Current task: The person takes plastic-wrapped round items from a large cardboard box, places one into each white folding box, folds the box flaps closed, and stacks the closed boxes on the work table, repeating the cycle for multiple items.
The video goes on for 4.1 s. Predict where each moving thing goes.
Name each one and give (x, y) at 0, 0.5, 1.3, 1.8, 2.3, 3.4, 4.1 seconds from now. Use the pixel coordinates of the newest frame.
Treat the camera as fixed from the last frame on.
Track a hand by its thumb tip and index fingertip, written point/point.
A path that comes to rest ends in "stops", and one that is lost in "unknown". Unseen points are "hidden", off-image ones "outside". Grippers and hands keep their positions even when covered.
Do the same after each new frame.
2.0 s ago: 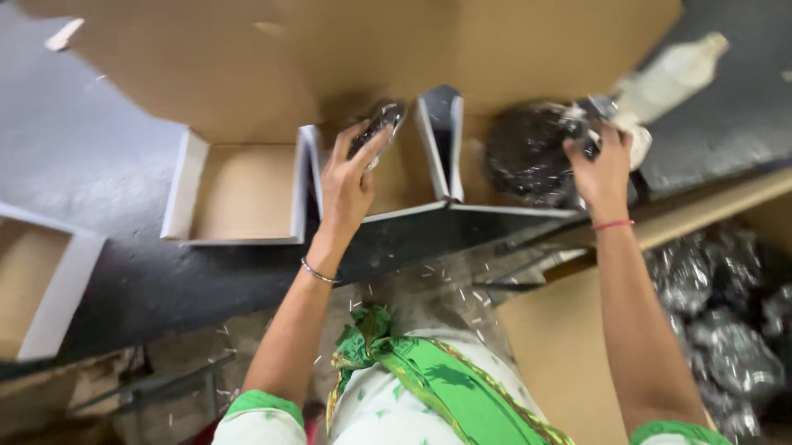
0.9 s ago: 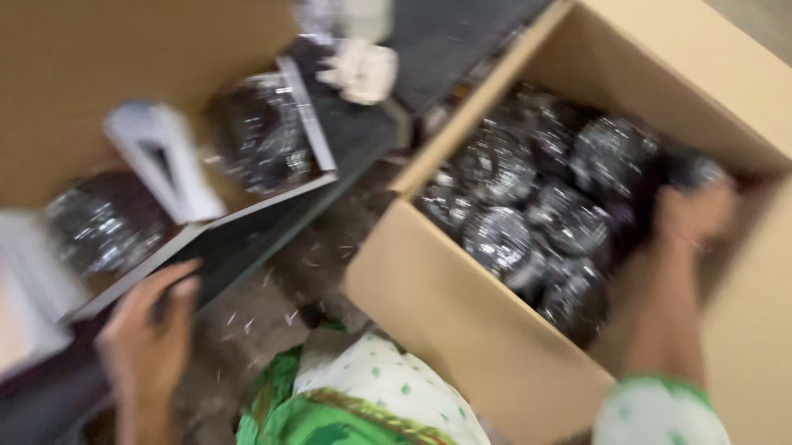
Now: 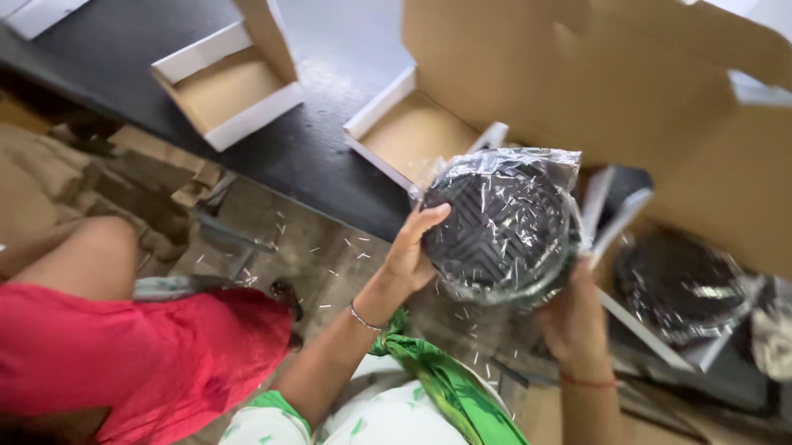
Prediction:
white folding box: (674, 290) (674, 290) (674, 290) (674, 290) (674, 290) (595, 251) (592, 249)
white folding box: (572, 222) (572, 222) (572, 222) (572, 222) (530, 183) (448, 135) (447, 134)
plastic-wrapped black disc: (678, 284) (678, 284) (678, 284) (678, 284) (678, 284) (599, 251) (605, 257)
plastic-wrapped black disc: (527, 191) (527, 191) (527, 191) (527, 191) (528, 185) (451, 131) (447, 134)
plastic-wrapped black disc: (510, 241) (454, 125) (410, 115) (355, 103) stops
plastic-wrapped black disc: (497, 225) (168, 46) (199, 58) (232, 90) hidden hidden hidden
left hand: (445, 209)/(463, 196) (163, 50)/(122, 31) (152, 28)/(125, 18) (191, 79)/(155, 56) unknown
right hand: (580, 256)/(555, 238) (485, 118)/(484, 115) (409, 164)/(412, 156) (448, 177)/(447, 168) (509, 222)/(516, 214) (513, 255)/(521, 247) (704, 248)/(735, 243)

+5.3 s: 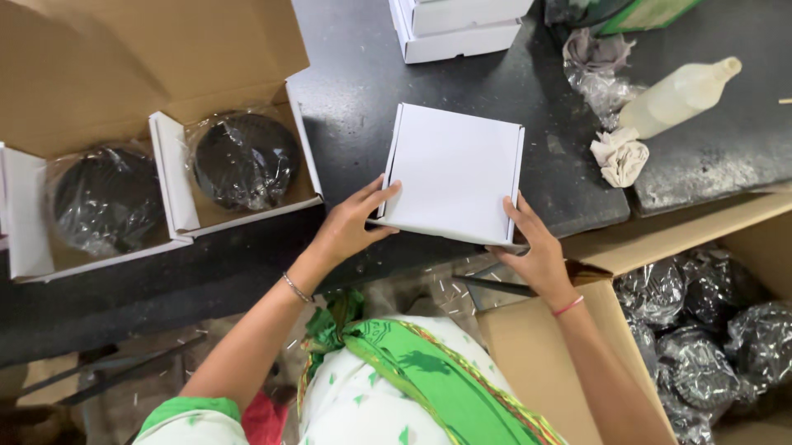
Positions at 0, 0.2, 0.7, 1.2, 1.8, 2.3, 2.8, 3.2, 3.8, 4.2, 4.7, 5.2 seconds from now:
white folding box: (453, 173) (455, 170) (451, 114) (453, 109) (454, 110) (450, 106) (445, 103) (490, 124) outside outside outside hidden
white folding box: (240, 163) (240, 163) (240, 163) (240, 163) (240, 163) (240, 163) (240, 163) (240, 163) (240, 163) (240, 163) (299, 162) (359, 171)
plastic-wrapped black disc: (245, 161) (245, 161) (245, 161) (245, 161) (245, 161) (245, 161) (245, 161) (245, 161) (245, 161) (245, 161) (295, 162) (359, 175)
left hand: (396, 233)/(400, 183) (393, 207)/(384, 158) (383, 88)/(368, 70) (382, 31)/(373, 51) (378, 124)/(377, 48) (388, 114)/(373, 71) (404, 111)/(387, 51) (452, 206)/(484, 194) outside outside (176, 156)/(127, 136) (274, 44)/(245, 24)
right hand: (492, 251)/(504, 200) (519, 219)/(526, 177) (555, 109)/(557, 79) (554, 66)/(555, 50) (534, 127)/(559, 62) (543, 109)/(549, 100) (488, 189)/(496, 182) (619, 163)/(571, 152) outside unknown

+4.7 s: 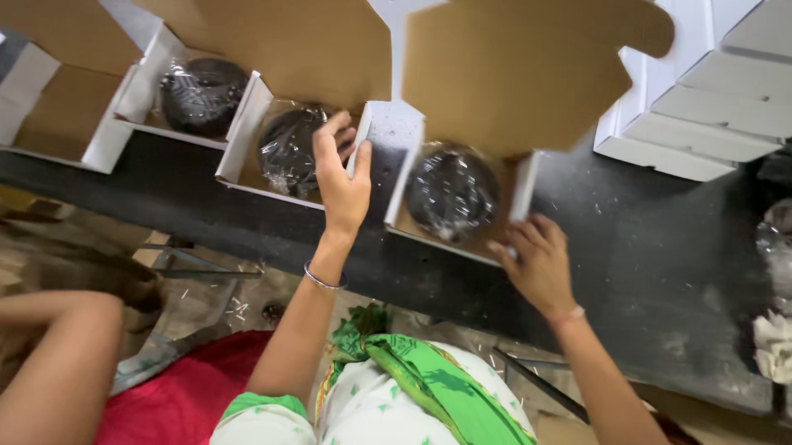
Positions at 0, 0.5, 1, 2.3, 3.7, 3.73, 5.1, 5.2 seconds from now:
white folding box: (458, 195) (503, 228) (500, 240) (542, 168) (555, 173) (559, 173) (522, 163) (517, 133)
plastic-wrapped black disc: (452, 192) (500, 230) hidden hidden hidden hidden hidden hidden
left hand: (373, 145)/(350, 115) (495, 93)/(483, 68) (427, 222)/(446, 205) (489, 83)/(480, 82) (496, 122)/(501, 75) (491, 134)/(503, 75) (469, 224)/(490, 180) (447, 218)/(451, 166)
right hand: (496, 244)/(508, 235) (649, 173)/(700, 154) (571, 284)/(566, 255) (667, 160)/(667, 157) (624, 192)/(671, 139) (619, 199)/(671, 141) (517, 222)/(519, 169) (521, 190)/(519, 144)

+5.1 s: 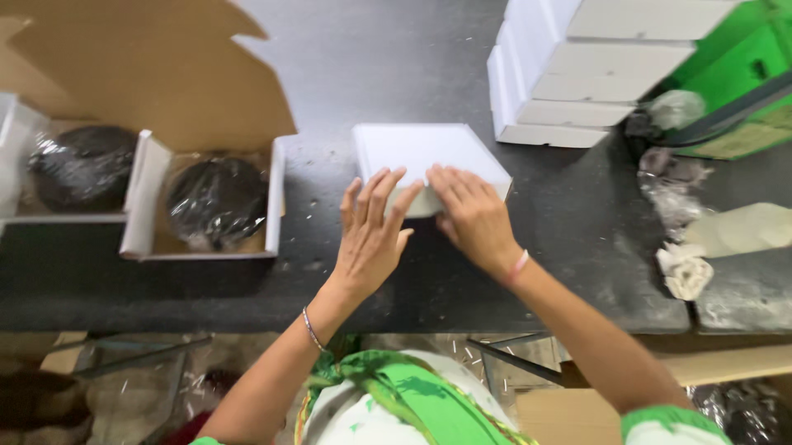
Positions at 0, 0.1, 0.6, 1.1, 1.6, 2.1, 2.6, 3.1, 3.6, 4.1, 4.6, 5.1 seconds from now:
white folding box: (429, 167) (417, 139) (415, 105) (434, 113) stops
white folding box: (208, 200) (208, 200) (247, 206) (363, 228) (359, 226) (361, 222) (388, 182) (391, 180) (388, 181) (385, 189) (385, 179) (393, 181)
plastic-wrapped black disc: (218, 201) (218, 201) (235, 213) (344, 269) (344, 269) hidden hidden hidden hidden hidden hidden hidden
left hand: (406, 231)/(413, 186) (384, 232)/(372, 182) (310, 253)/(323, 246) (289, 125)/(231, 85) (284, 208)/(298, 184) (316, 288)/(311, 245) (332, 162)/(288, 112) (313, 112)/(308, 123) (320, 107)/(314, 117) (334, 164)/(314, 115) (325, 194)/(317, 163) (341, 196)/(311, 145)
right hand: (449, 219)/(437, 170) (446, 188)/(432, 147) (432, 145)/(442, 113) (454, 139)/(467, 124) (439, 217)/(432, 196) (420, 290)/(421, 235) (471, 153)/(477, 128) (488, 129)/(483, 124) (476, 137)/(477, 113) (470, 177)/(482, 116) (473, 185)/(477, 150) (478, 184)/(476, 167)

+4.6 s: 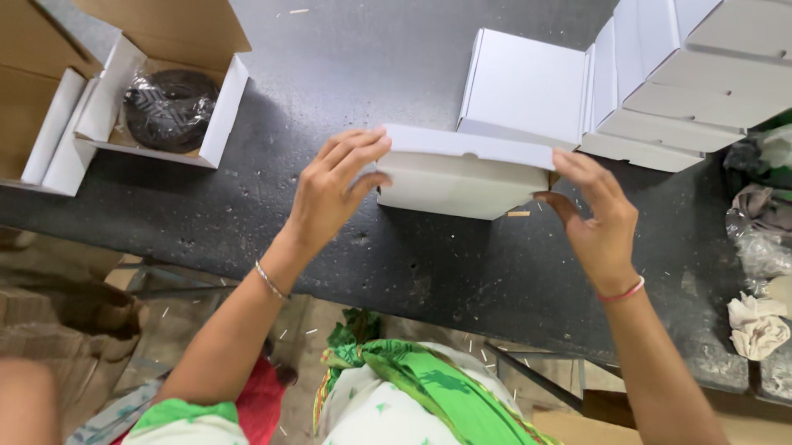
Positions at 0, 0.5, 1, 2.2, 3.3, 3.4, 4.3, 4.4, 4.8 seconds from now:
white folding box: (460, 173) (496, 191) (472, 213) (478, 203) (575, 71) (555, 61) (588, 120) stops
white folding box: (163, 105) (163, 105) (163, 105) (163, 105) (163, 105) (163, 105) (380, 205) (438, 234) (464, 243)
plastic-wrapped black disc: (171, 110) (171, 110) (171, 110) (171, 110) (171, 110) (171, 110) (379, 203) (452, 235) (452, 235)
left hand: (386, 174)/(386, 142) (400, 179)/(382, 122) (409, 178)/(395, 121) (407, 181)/(396, 122) (489, 139)/(508, 81) (494, 131)/(514, 69) (433, 227)/(412, 191) (434, 198)/(394, 160) (436, 147)/(424, 124)
right hand: (541, 193)/(556, 157) (547, 193)/(549, 174) (458, 290)/(452, 283) (498, 216)/(508, 208) (501, 323)/(495, 297) (503, 323)/(498, 297) (524, 229)/(546, 192) (553, 200)/(598, 161) (565, 189)/(589, 161)

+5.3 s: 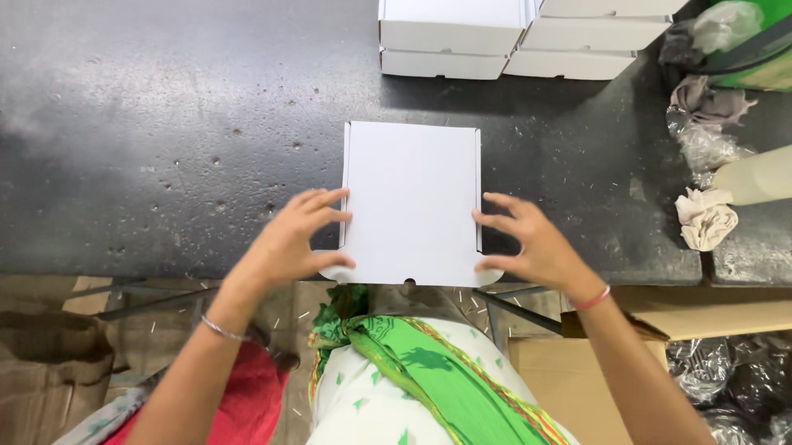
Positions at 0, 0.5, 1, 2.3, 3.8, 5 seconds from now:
white folding box: (412, 200) (413, 177) (420, 89) (418, 94) (423, 84) (418, 80)
left hand: (344, 258)/(343, 220) (350, 230)/(335, 184) (353, 64)/(335, 38) (342, 18)/(331, 11) (351, 103)/(337, 10) (351, 72)/(338, 63)
right hand: (482, 263)/(477, 219) (486, 228)/(484, 190) (526, 84)/(527, 48) (515, 79)/(529, 28) (503, 105)/(526, 34) (506, 91)/(508, 78)

